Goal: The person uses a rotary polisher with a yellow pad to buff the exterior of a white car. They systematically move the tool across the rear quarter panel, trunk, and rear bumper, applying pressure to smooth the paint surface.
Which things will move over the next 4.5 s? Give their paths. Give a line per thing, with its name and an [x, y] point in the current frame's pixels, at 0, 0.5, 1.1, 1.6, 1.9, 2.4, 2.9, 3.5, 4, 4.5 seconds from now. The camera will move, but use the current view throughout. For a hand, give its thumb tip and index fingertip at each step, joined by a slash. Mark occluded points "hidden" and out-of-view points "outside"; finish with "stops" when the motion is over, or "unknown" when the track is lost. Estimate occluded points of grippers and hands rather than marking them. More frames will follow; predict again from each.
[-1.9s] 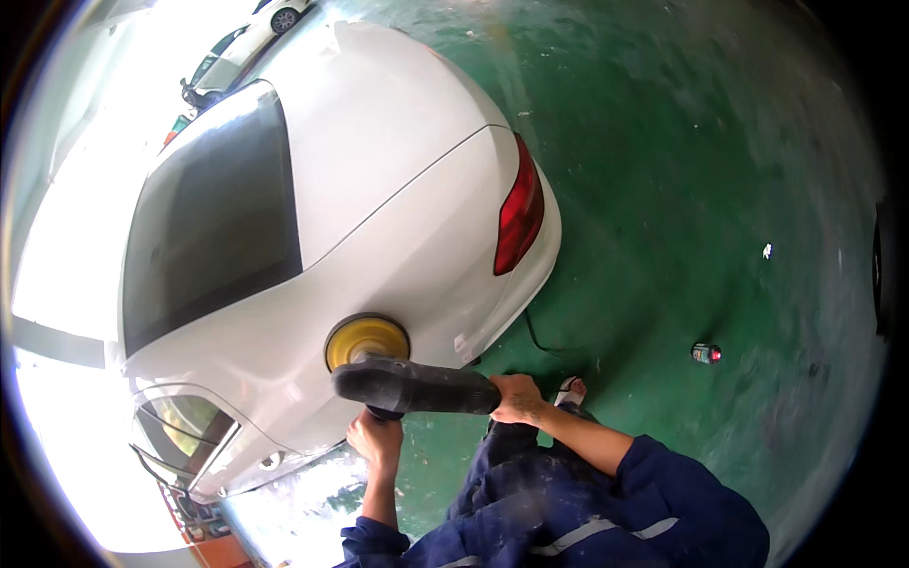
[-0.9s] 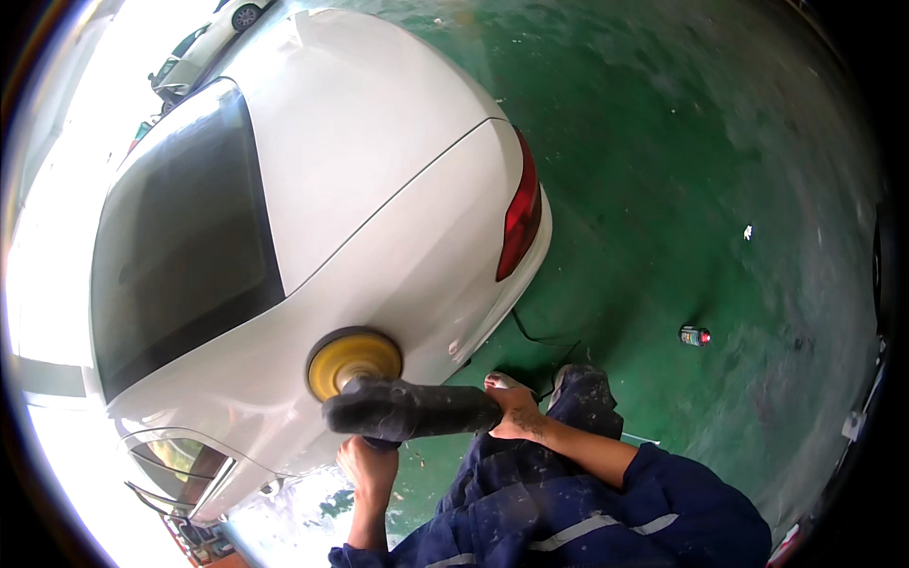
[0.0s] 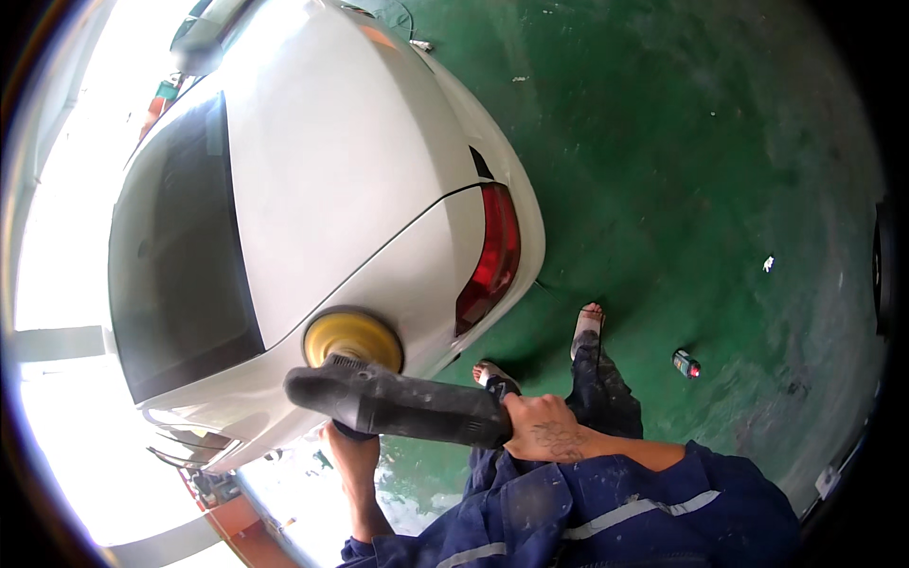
black rotary polisher with yellow pad: [381, 392] [474, 287] [362, 421] [451, 367] [489, 345] [338, 452] [444, 382] [374, 430] [294, 472] [295, 452]
left hand: [373, 410]/[365, 407] [434, 329]/[421, 329] [358, 439]/[350, 438] [439, 412]/[429, 408] [458, 403]/[446, 399] [347, 460]/[337, 452] [444, 418]/[427, 405] [371, 448]/[357, 443] [303, 474]/[293, 468] [300, 456]/[290, 448]
right hand: [512, 438]/[516, 414] [574, 403]/[584, 376] [463, 437]/[461, 421] [535, 409]/[533, 387] [533, 394]/[532, 380] [425, 442]/[422, 431] [535, 404]/[531, 384] [453, 439]/[446, 427] [350, 468]/[345, 462] [375, 454]/[371, 446]

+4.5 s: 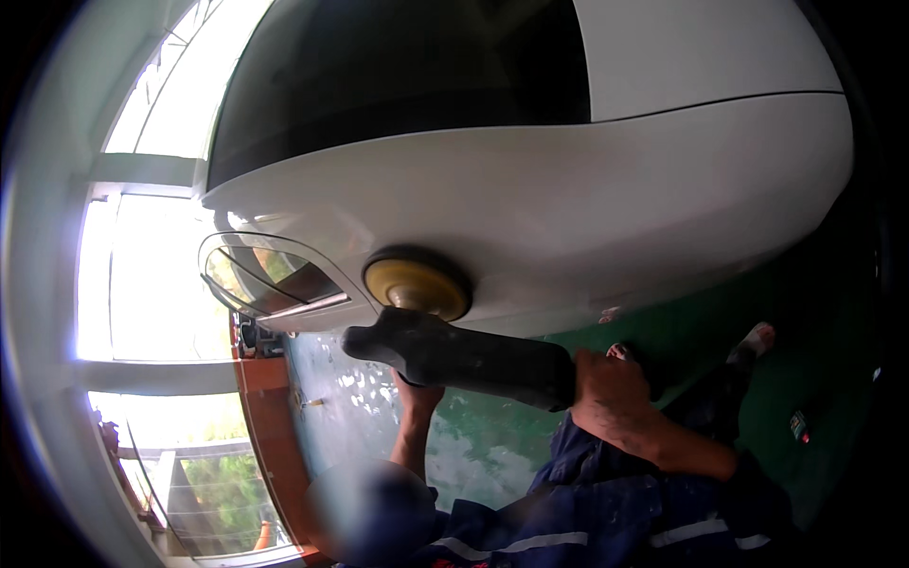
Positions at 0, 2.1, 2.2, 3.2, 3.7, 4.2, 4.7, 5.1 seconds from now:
black rotary polisher with yellow pad: [443, 345] [473, 276] [469, 278] [372, 283] [527, 246] [272, 253] [385, 221] [662, 237]
left hand: [441, 352]/[431, 336] [430, 322]/[415, 317] [432, 322]/[417, 316] [357, 308]/[344, 310] [451, 303]/[444, 304] [268, 269]/[249, 274] [331, 258]/[326, 260] [580, 286]/[575, 281]
right hand: [582, 386]/[584, 372] [546, 374]/[558, 338] [542, 374]/[553, 337] [486, 363]/[494, 329] [586, 393]/[602, 371] [356, 331]/[380, 304] [495, 407]/[535, 391] [676, 395]/[686, 394]

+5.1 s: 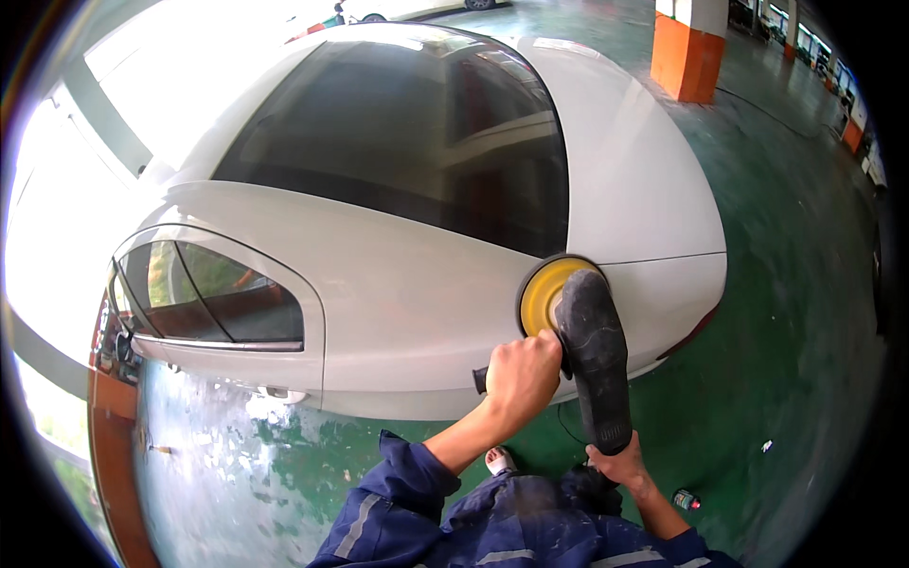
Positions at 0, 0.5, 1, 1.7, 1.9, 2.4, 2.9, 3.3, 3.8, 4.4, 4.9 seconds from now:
black rotary polisher with yellow pad: [585, 338] [345, 310] [480, 302] [226, 229] [192, 222] [347, 272] [352, 297] [195, 270] [281, 328] [301, 300] [446, 354]
left hand: [537, 360]/[534, 357] [320, 327]/[306, 321] [416, 329]/[415, 323] [183, 197]/[182, 197] [166, 201]/[163, 199] [286, 266]/[281, 271] [292, 313]/[286, 312] [183, 275]/[174, 279] [253, 340]/[237, 339] [263, 309]/[252, 306] [382, 377]/[378, 374]
right hand: [586, 450]/[592, 451] [431, 405]/[440, 382] [529, 438]/[539, 427] [215, 329]/[241, 340] [178, 305]/[198, 316] [366, 434]/[378, 435] [373, 423]/[383, 418] [238, 359]/[261, 342] [326, 442]/[337, 415] [348, 416]/[363, 392] [444, 451]/[459, 435]

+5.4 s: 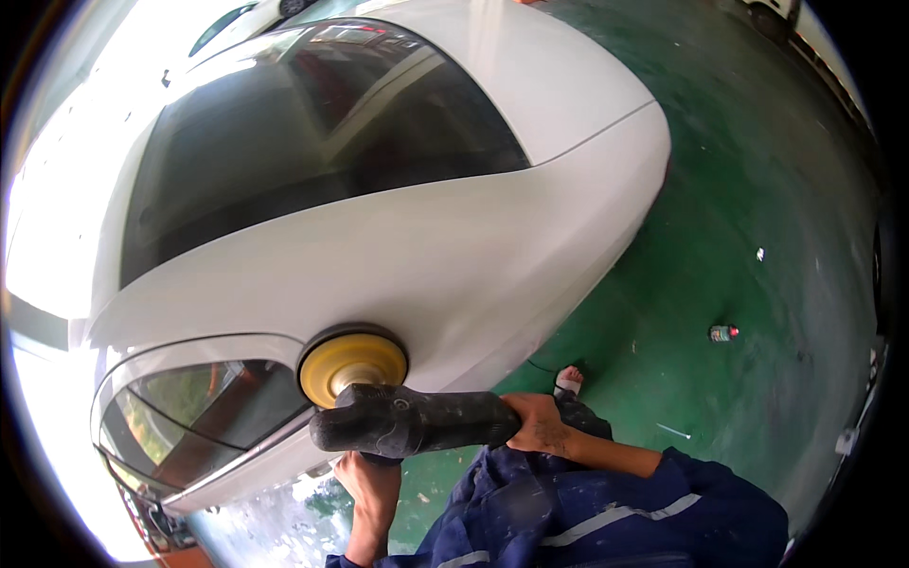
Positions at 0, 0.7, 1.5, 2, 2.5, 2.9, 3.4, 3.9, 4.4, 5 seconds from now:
black rotary polisher with yellow pad: [389, 408] [579, 246] [539, 292] [511, 362] [613, 273] [406, 427] [392, 415] [378, 459] [510, 337] [356, 470]
left hand: [386, 441]/[378, 438] [559, 281]/[546, 280] [536, 333]/[520, 333] [521, 398]/[507, 399] [601, 324]/[597, 315] [405, 469]/[394, 462] [386, 453]/[372, 453] [375, 490]/[368, 482] [495, 397]/[488, 384] [356, 488]/[351, 478]
right hand: [501, 430]/[495, 406] [631, 354]/[638, 344] [618, 375]/[616, 356] [586, 397]/[586, 382] [618, 362]/[635, 336] [484, 459]/[486, 445] [488, 460]/[492, 444] [483, 481]/[480, 465] [562, 406]/[570, 387] [443, 477]/[442, 465]

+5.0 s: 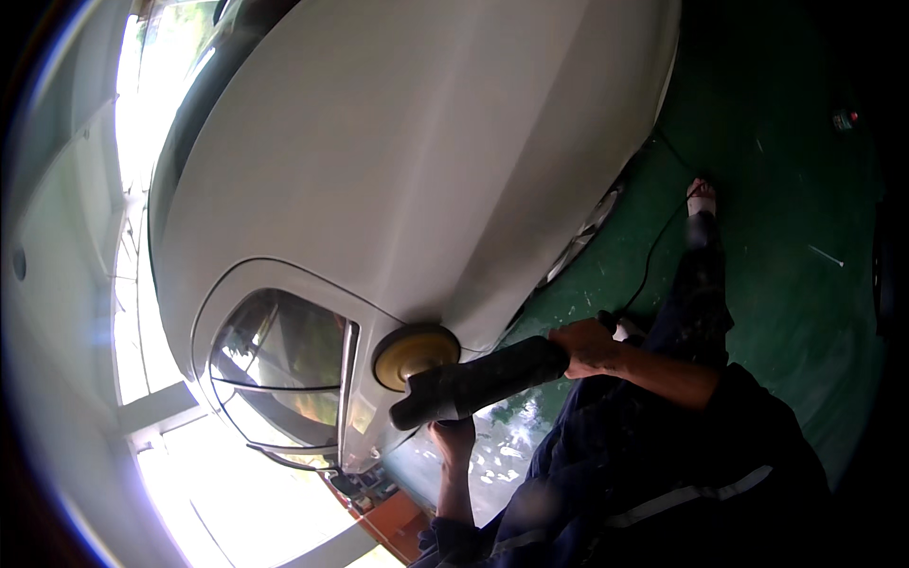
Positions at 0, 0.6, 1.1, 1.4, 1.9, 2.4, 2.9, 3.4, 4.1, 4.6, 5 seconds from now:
black rotary polisher with yellow pad: [457, 378] [554, 183] [466, 372] [476, 339] [461, 374] [517, 249] [445, 334] [363, 268] [483, 348] [608, 175] [671, 42]
left hand: [462, 399]/[454, 388] [562, 260]/[542, 245] [470, 397]/[459, 383] [482, 372]/[473, 365] [466, 402]/[459, 407] [517, 316]/[503, 309] [445, 370]/[438, 363] [358, 331]/[347, 332] [488, 382]/[481, 376] [672, 227]/[658, 207] [715, 53]/[710, 54]
right hand: [563, 362]/[559, 346] [671, 247]/[665, 219] [566, 365]/[564, 348] [587, 347]/[583, 328] [565, 369]/[564, 355] [635, 298]/[631, 275] [579, 337]/[574, 318] [534, 301]/[531, 279] [578, 345]/[573, 331] [642, 264]/[639, 253] [685, 147]/[685, 142]

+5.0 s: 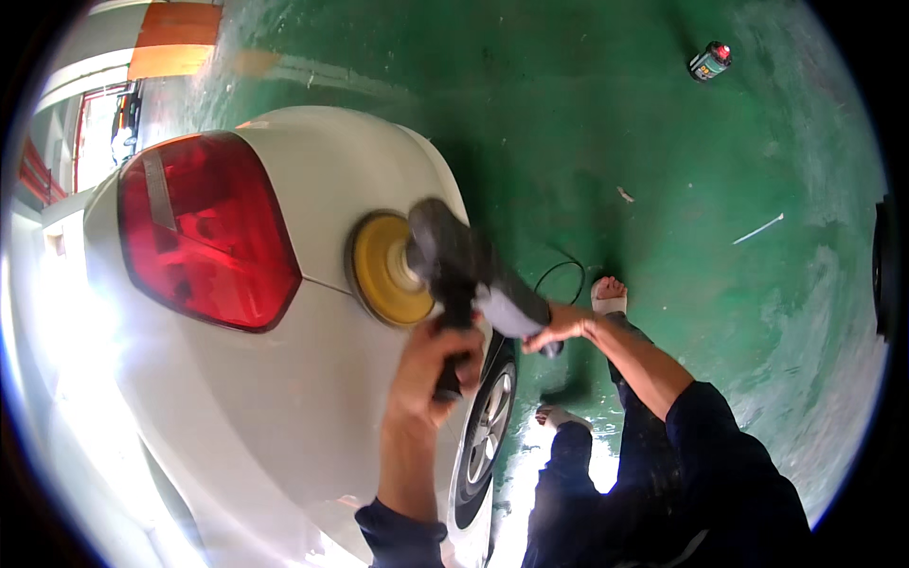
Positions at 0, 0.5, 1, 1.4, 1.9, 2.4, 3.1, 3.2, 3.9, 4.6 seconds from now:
black rotary polisher with yellow pad: [447, 270] [486, 326] [494, 364] [479, 243] [487, 292] [516, 366] [506, 385] [507, 393] [487, 414] [507, 281]
left hand: [474, 338]/[476, 319] [510, 396]/[513, 373] [534, 414]/[530, 394] [533, 299]/[525, 270] [540, 335]/[531, 322] [554, 398]/[552, 396] [556, 425]/[544, 410] [559, 428]/[548, 414] [536, 445]/[524, 426] [540, 337]/[533, 323]
right hand: [526, 354]/[527, 338] [557, 375]/[551, 350] [570, 350]/[554, 341] [579, 222]/[564, 215] [569, 252]/[556, 242] [575, 314]/[557, 305] [546, 319]/[532, 305] [547, 324]/[534, 310] [536, 325]/[520, 312] [560, 251]/[544, 238]

